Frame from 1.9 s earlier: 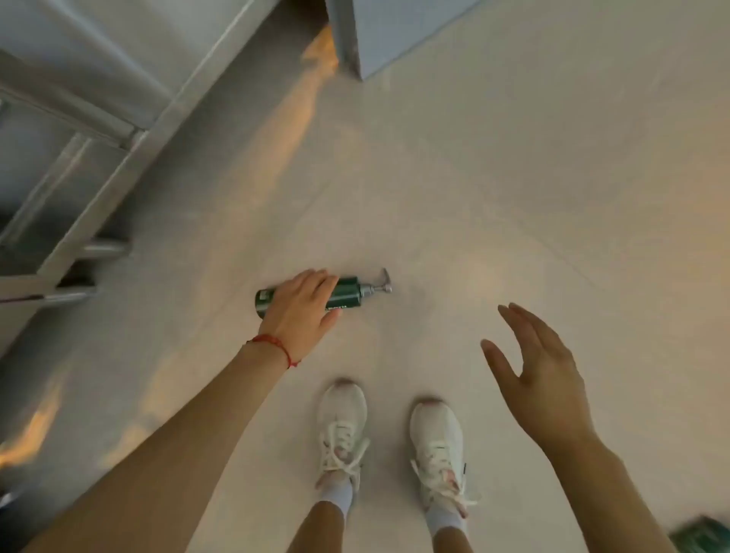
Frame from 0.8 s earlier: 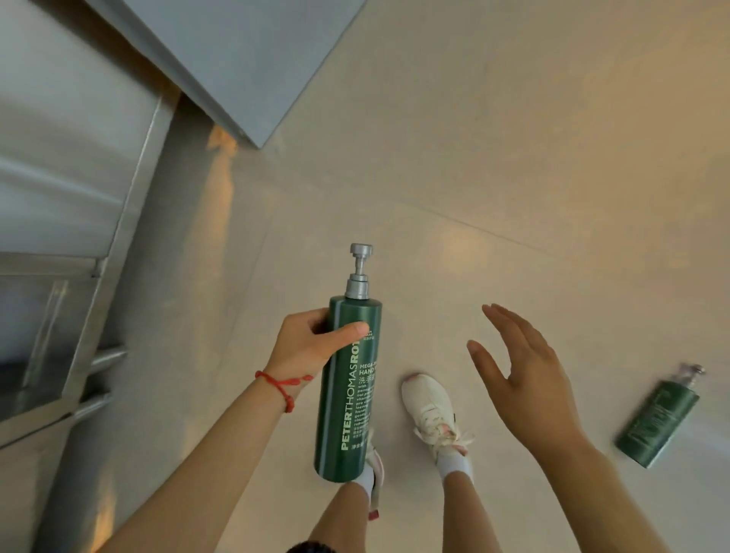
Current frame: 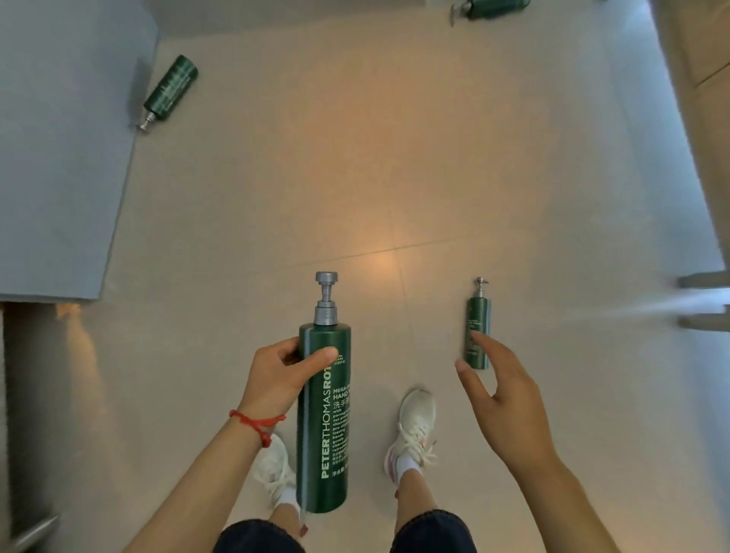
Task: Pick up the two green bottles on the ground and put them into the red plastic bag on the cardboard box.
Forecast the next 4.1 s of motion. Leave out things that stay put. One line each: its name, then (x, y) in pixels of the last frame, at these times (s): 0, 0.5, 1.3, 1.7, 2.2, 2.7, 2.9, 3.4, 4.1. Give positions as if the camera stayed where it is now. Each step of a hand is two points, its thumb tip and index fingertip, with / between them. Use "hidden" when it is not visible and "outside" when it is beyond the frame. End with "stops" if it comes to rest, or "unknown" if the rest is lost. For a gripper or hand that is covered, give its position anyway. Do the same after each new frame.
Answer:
green pump bottle: (324, 405) (423, 299) (424, 293) (448, 281) (697, 220) outside hidden hidden hidden
green pump bottle: (477, 327) (477, 327) (476, 326) (502, 307) outside outside hidden hidden hidden
left hand: (333, 352)/(331, 347) (435, 260)/(431, 264) (435, 272)/(432, 278) (462, 257)/(460, 264) outside outside unknown
right hand: (458, 363)/(468, 331) (528, 303)/(537, 292) (468, 301)/(476, 306) (513, 281)/(513, 282) outside unknown

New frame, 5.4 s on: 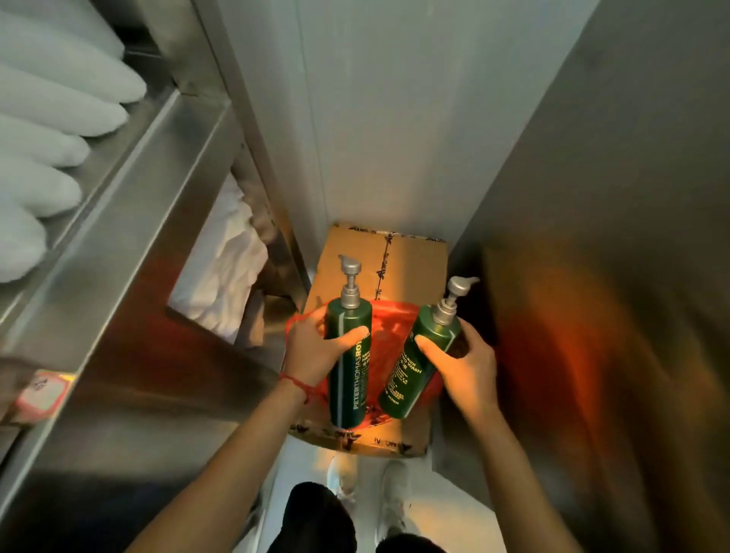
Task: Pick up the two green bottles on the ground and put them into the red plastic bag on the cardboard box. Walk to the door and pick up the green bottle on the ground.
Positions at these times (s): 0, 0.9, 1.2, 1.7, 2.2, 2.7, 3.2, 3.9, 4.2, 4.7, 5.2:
green pump bottle: (349, 353) (375, 309) (373, 318) (369, 314) (373, 310) (373, 310) (373, 310) (373, 310) hidden hidden hidden
green pump bottle: (421, 356) (412, 311) (409, 319) (405, 317) (394, 328) (394, 328) (394, 328) (394, 328) hidden hidden hidden
left hand: (366, 332)/(357, 309) (385, 318)/(372, 285) (383, 328)/(370, 295) (379, 325)/(363, 293) (361, 340)/(346, 312) (368, 437)/(358, 393) outside outside unknown
right hand: (415, 343)/(436, 314) (395, 318)/(417, 286) (394, 328)/(414, 296) (397, 326)/(415, 296) (415, 352)/(433, 328) (436, 447)/(458, 409) outside outside unknown

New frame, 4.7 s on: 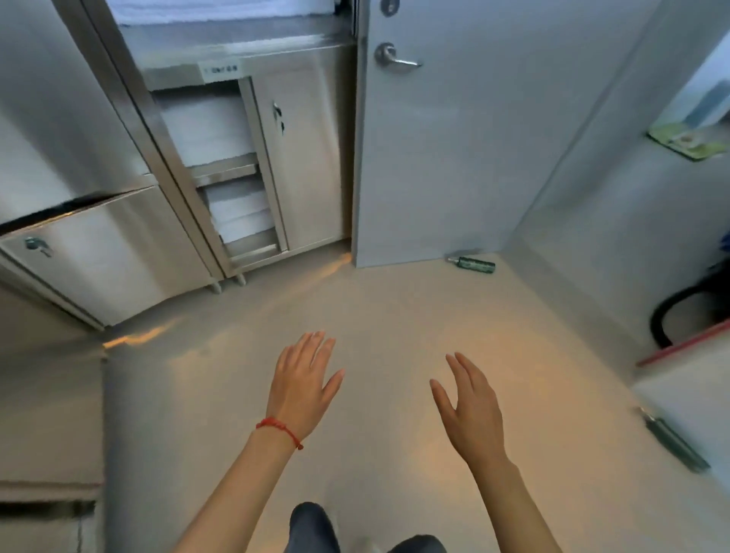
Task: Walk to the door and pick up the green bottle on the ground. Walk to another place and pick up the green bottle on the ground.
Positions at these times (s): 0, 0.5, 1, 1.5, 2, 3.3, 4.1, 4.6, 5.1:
green pump bottle: (473, 265) (473, 265) (473, 265) (473, 265) (473, 265) (475, 264) (545, 204) (598, 173) (640, 204)
left hand: (345, 361)/(328, 355) (462, 295)/(445, 289) (543, 216)/(521, 219) (554, 155)/(530, 168) (542, 168)/(524, 173) (461, 261)/(449, 268) (524, 191)/(508, 198) (579, 145)/(561, 156) (633, 166)/(627, 170)
right hand: (434, 383)/(448, 358) (534, 333)/(549, 323) (598, 244)/(606, 237) (592, 173)/(596, 168) (567, 170)/(564, 166) (463, 261)/(462, 258) (536, 192)/(537, 191) (598, 157)/(599, 157) (661, 189)/(663, 191)

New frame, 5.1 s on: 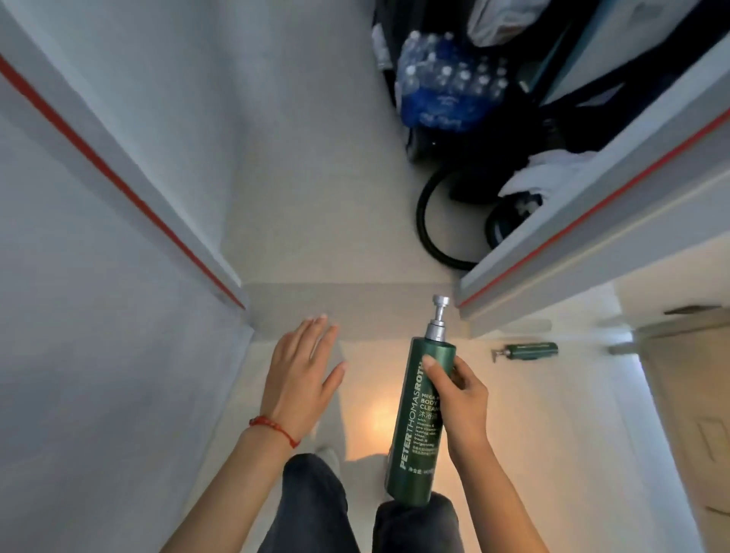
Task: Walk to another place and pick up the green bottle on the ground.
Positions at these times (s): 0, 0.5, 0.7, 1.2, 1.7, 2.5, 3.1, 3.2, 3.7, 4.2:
green pump bottle: (421, 412) (671, 540) outside outside outside (640, 381) (596, 390) (596, 388) (641, 396) outside
green pump bottle: (528, 351) (528, 351) (528, 351) (528, 351) (528, 351) (528, 351) (529, 351) (530, 352) (565, 391) (682, 404)
left hand: (342, 360)/(330, 335) (597, 433)/(575, 396) (713, 455)/(647, 416) outside/(703, 363) outside/(699, 336) (557, 359)/(564, 362) (518, 341)/(517, 351) (519, 344)/(516, 353) (548, 374)/(549, 379) (676, 377)/(671, 369)
right hand: (422, 362)/(425, 358) (705, 496)/(702, 489) outside outside outside (639, 363)/(639, 359) (595, 375)/(596, 372) (596, 374)/(596, 371) (641, 377)/(637, 375) outside

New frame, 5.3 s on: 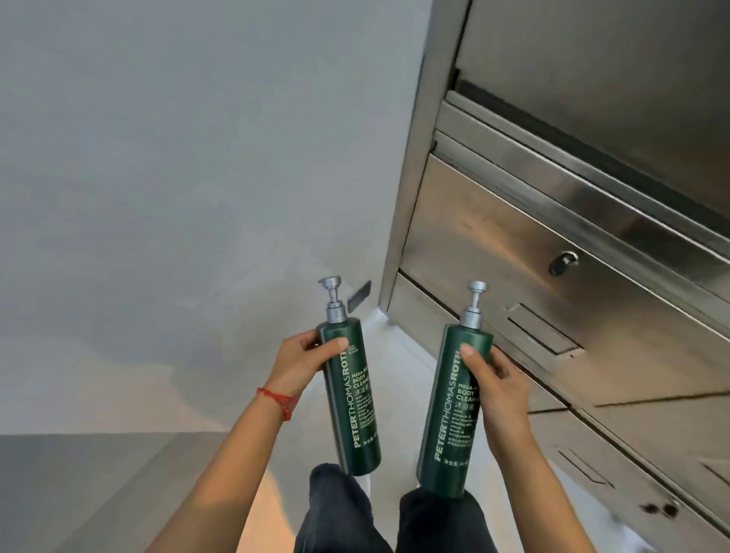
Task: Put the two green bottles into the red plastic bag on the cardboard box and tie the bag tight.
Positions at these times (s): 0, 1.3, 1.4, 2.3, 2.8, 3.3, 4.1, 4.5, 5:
green pump bottle: (455, 400) outside outside hidden hidden hidden hidden hidden hidden
green pump bottle: (349, 387) outside outside outside hidden hidden hidden hidden hidden
left hand: (346, 344)/(345, 337) outside outside unknown
right hand: (458, 351)/(463, 344) outside outside unknown

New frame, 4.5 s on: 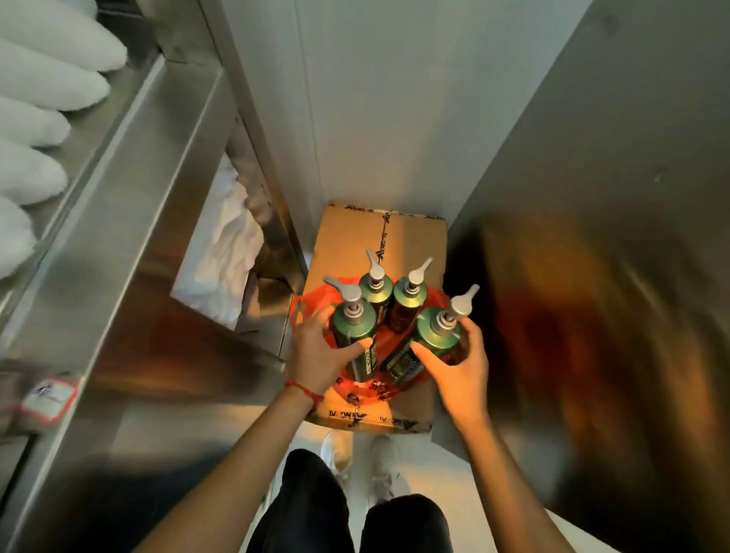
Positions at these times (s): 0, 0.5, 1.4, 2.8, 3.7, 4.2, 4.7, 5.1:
green pump bottle: (424, 342) (409, 331) (399, 345) stops
green pump bottle: (356, 334) (366, 323) (366, 331) stops
red plastic bag: (382, 348) (382, 348) (382, 348) (377, 340) (402, 322) (394, 315) (397, 300) (396, 304)
left hand: (372, 340)/(353, 305) (376, 340)/(363, 303) (372, 349)/(356, 311) (309, 312)/(307, 311) (355, 261)/(361, 260) (374, 252)/(377, 241) (404, 229)/(410, 218) (398, 253)/(409, 230)
right hand: (410, 347)/(445, 312) (389, 345)/(417, 313) (390, 362)/(419, 326) (455, 318)/(453, 318) (477, 269)/(471, 269) (423, 267)/(423, 260) (413, 231)/(409, 234) (407, 232)/(403, 231)

